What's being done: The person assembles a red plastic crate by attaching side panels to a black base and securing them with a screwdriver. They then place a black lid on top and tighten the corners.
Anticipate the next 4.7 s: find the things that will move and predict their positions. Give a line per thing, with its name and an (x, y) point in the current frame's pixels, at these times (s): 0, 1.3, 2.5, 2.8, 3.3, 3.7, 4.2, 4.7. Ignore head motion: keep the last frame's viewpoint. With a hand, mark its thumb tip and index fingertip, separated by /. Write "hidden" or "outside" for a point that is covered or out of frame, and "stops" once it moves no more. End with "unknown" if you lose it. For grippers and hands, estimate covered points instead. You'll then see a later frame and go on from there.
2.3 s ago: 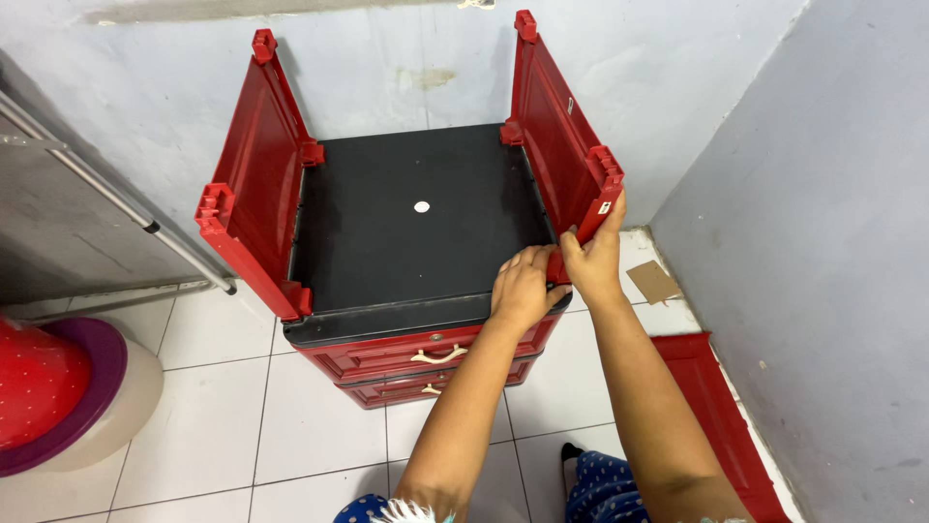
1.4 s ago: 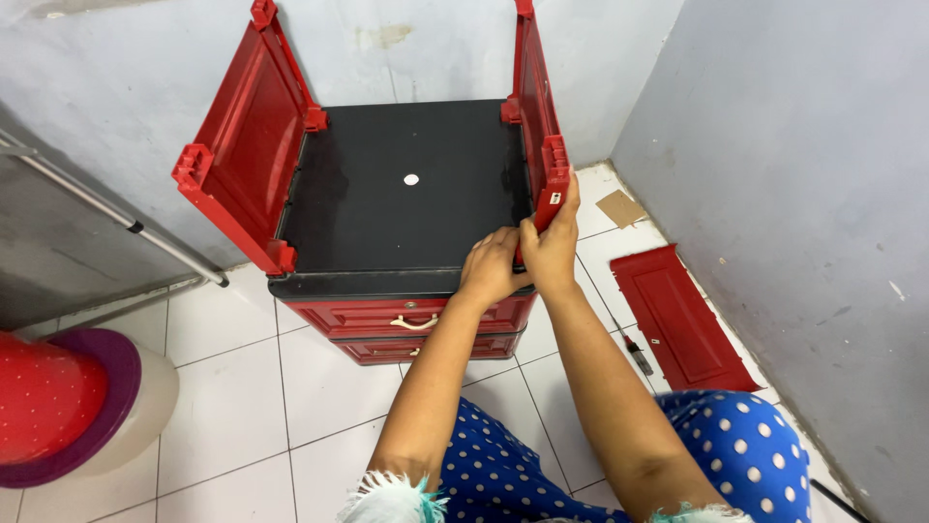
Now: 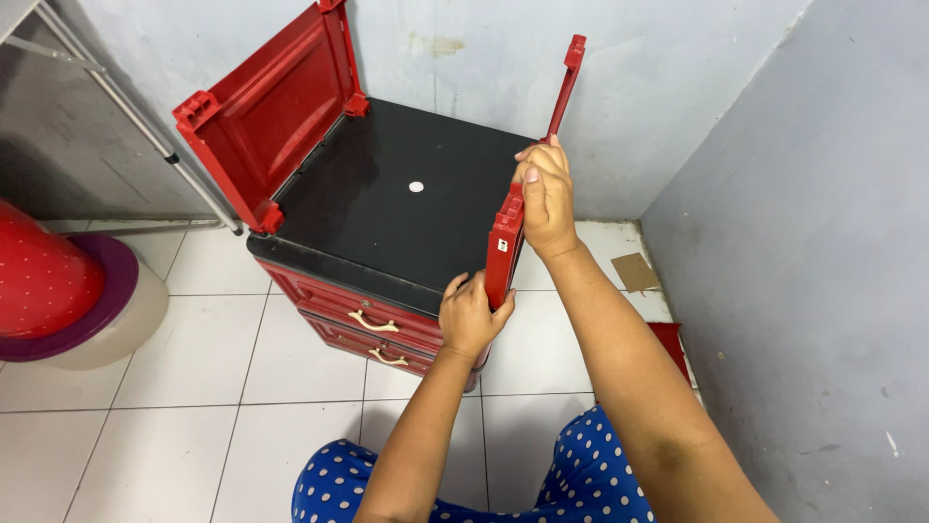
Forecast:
red and black plastic drawer cabinet: (399, 232) (384, 253) (395, 255) (409, 243) (431, 228) (432, 230) (428, 227) (426, 224)
left hand: (513, 291)/(492, 275) (460, 322)/(433, 299) (369, 339)/(345, 321) (372, 333)/(341, 306) (361, 295)/(332, 259) (336, 258)/(315, 240) (317, 253)/(309, 235) (316, 254)/(313, 239)
right hand: (535, 167)/(521, 190) (548, 185)/(545, 168) (549, 203)/(547, 198) (559, 234)/(561, 220) (554, 256)/(559, 248) (580, 223)/(574, 205) (594, 223)/(572, 222) (592, 232)/(577, 238)

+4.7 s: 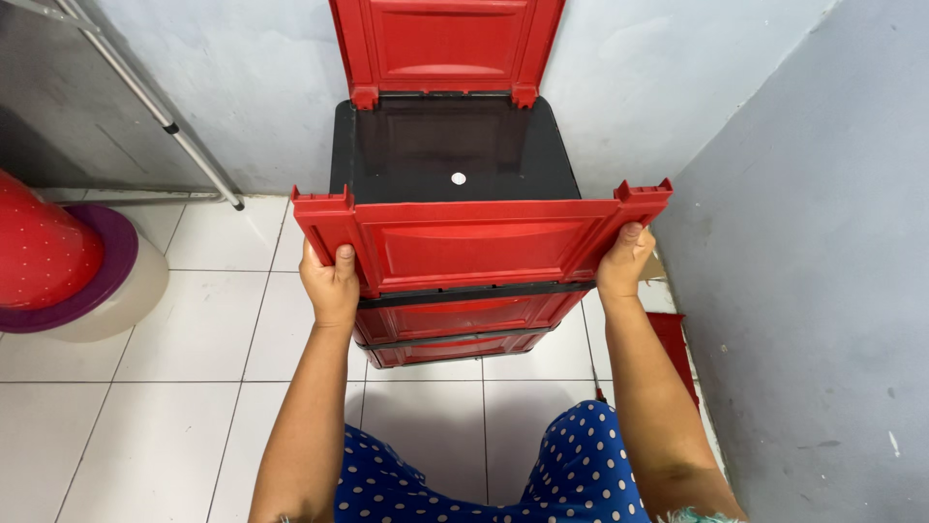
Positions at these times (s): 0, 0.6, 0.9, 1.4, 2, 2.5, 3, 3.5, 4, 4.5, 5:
red and black plastic drawer cabinet: (462, 215) (462, 212) (460, 206) (459, 204) (461, 212) (458, 217) (455, 215) (437, 222) (443, 244) (451, 256) (443, 221)
left hand: (349, 246)/(340, 227) (355, 242)/(348, 224) (350, 242)/(344, 228) (347, 235)/(340, 212) (369, 294)/(323, 269) (378, 301)/(326, 269) (372, 298)/(324, 271) (358, 284)/(307, 260) (433, 306)/(350, 281) (444, 309)/(359, 281) (370, 256)/(321, 241)
right hand: (636, 231)/(613, 234) (640, 224)/(615, 231) (637, 224)/(617, 234) (634, 217)/(610, 221) (645, 216)/(624, 223) (632, 217)/(607, 212) (628, 212)/(600, 201) (630, 203)/(588, 193) (582, 232)/(584, 215) (594, 248)/(583, 232) (548, 290)/(547, 269)

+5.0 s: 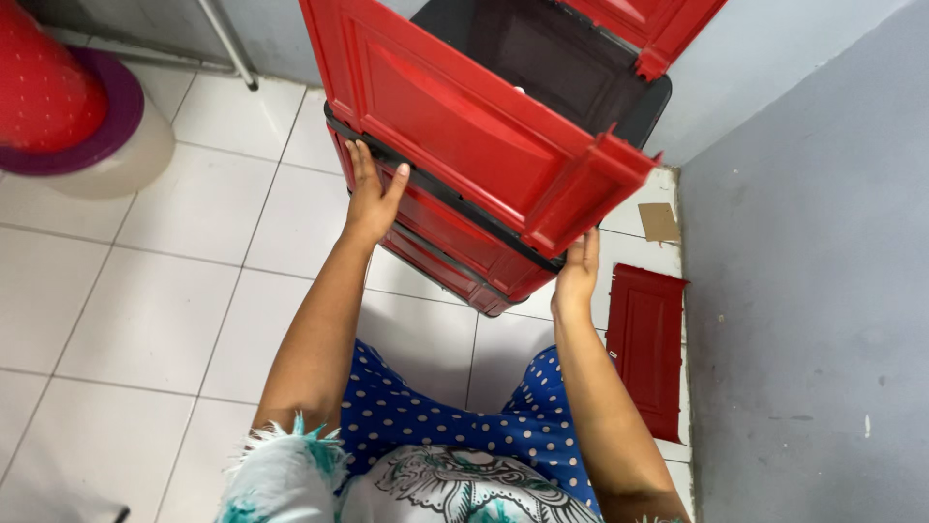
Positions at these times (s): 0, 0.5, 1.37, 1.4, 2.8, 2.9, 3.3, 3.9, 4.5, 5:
red and black plastic drawer cabinet: (486, 145) (478, 135) (503, 123) (499, 122) (487, 120) (487, 120) (502, 109) stops
red plastic back panel with curved ends: (646, 352) (646, 352) (646, 352) (646, 352) (646, 352) (646, 352) (646, 352) (679, 353) (811, 341) (750, 300)
left hand: (407, 167)/(355, 142) (534, 261)/(455, 207) (459, 236)/(407, 167) (447, 233)/(400, 164) (376, 145)/(339, 119) (377, 152)/(323, 126) (543, 310)/(569, 283) (569, 382)/(586, 367) (578, 357)/(599, 330) (571, 302)/(571, 295)
right hand: (579, 236)/(581, 215) (571, 189)/(615, 183) (534, 198)/(576, 190) (525, 201)/(568, 194) (590, 179)/(621, 172) (588, 181)/(626, 174) (606, 312)/(612, 308) (613, 459)/(600, 443) (729, 394)/(721, 399) (703, 347)/(713, 328)

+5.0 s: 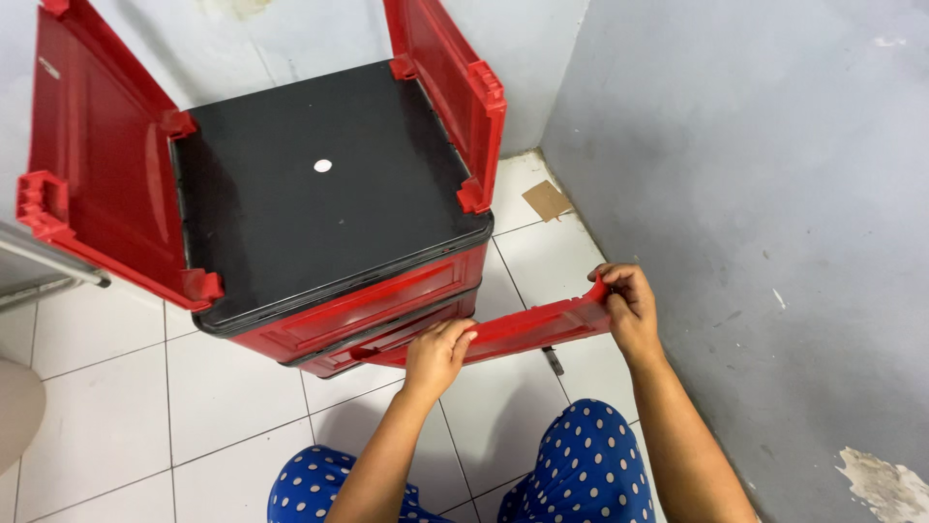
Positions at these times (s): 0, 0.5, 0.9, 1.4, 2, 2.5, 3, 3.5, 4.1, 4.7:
red plastic back panel with curved ends: (501, 334) (386, 323) (348, 284) (356, 226) (276, 247) (277, 240) (275, 228) (275, 232) (280, 236) (285, 239)
left hand: (475, 332)/(473, 325) (405, 298)/(409, 277) (76, 358)/outside (61, 369)/(93, 292) (172, 310)/(115, 294) (175, 307)/(135, 290) (181, 305)/(139, 291) stops
right hand: (612, 301)/(607, 282) (526, 273)/(528, 234) (497, 223)/(509, 183) (529, 172)/(530, 128) (497, 173)/(508, 145) (489, 179)/(506, 143) (477, 182)/(494, 135) (476, 186)/(494, 138) (479, 186)/(497, 138) (472, 183)/(489, 141)

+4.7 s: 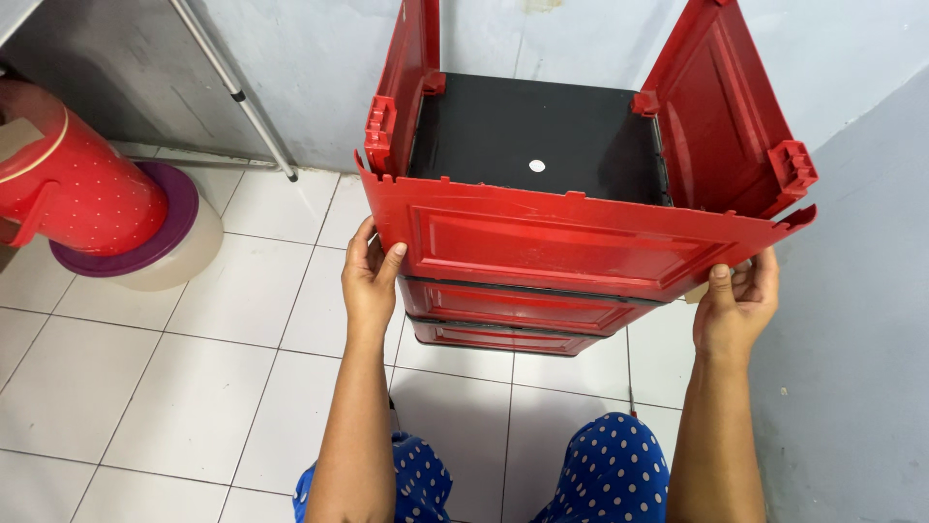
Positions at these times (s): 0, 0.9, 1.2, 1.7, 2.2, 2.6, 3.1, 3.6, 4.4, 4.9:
red and black plastic drawer cabinet: (534, 182) (534, 182) (534, 182) (538, 190) (535, 192) (537, 198) (522, 193) (502, 199) stops
red plastic back panel with curved ends: (559, 243) (547, 245) (545, 252) (548, 243) (582, 246) (592, 242) (585, 247) (583, 251) (582, 259) (574, 255)
left hand: (404, 243)/(379, 216) (404, 242)/(386, 213) (400, 250)/(383, 220) (399, 242)/(381, 212) (436, 267)/(413, 232) (453, 285)/(426, 248) (461, 290)/(423, 251) (456, 293)/(426, 249) (450, 278)/(428, 237) (459, 268)/(428, 221)
right hand: (717, 260)/(755, 228) (721, 266)/(753, 233) (727, 272)/(758, 230) (727, 263)/(740, 225) (761, 235)/(769, 202) (759, 228)/(783, 204) (461, 275)/(459, 226) (460, 258)/(441, 228) stops

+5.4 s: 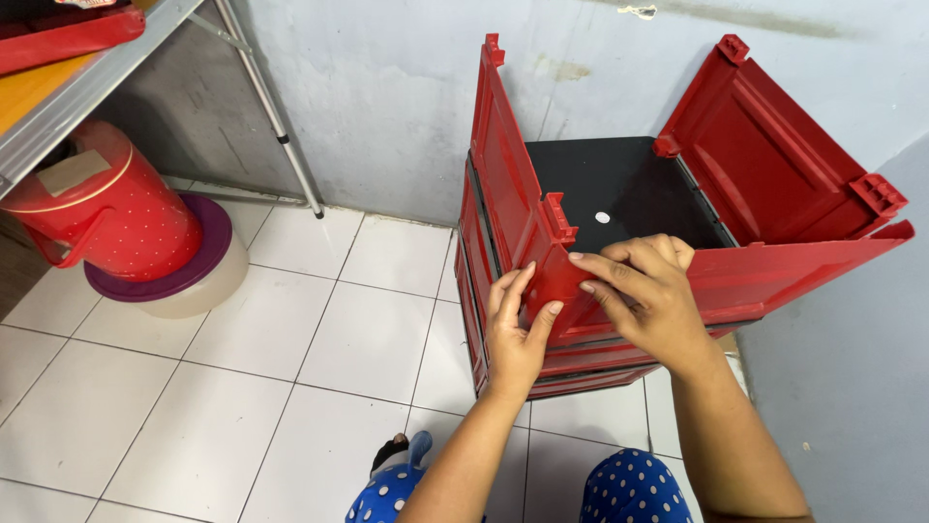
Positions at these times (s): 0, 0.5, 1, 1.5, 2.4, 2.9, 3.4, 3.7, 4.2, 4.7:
red and black plastic drawer cabinet: (607, 241) (607, 241) (607, 241) (607, 241) (607, 241) (611, 254) (612, 254) (605, 246) (616, 246) (670, 239)
red plastic back panel with curved ends: (690, 288) (689, 292) (691, 293) (693, 288) (692, 294) (676, 294) (662, 293) (623, 272) (585, 275) (621, 272)
left hand: (561, 306)/(533, 268) (549, 336)/(515, 314) (550, 333)/(519, 311) (548, 331)/(513, 299) (551, 323)/(518, 292) (577, 337)/(502, 301) (576, 332)/(492, 297) (528, 288)/(454, 253) (500, 271)/(446, 263) (661, 300)/(655, 264)
right hand: (584, 287)/(577, 258) (584, 288)/(578, 260) (583, 287)/(581, 258) (584, 285)/(577, 258) (572, 279)/(575, 257) (778, 317)/(820, 307) (799, 308)/(765, 298) (748, 329)/(728, 316) (680, 361)/(706, 339) (689, 363)/(717, 342)

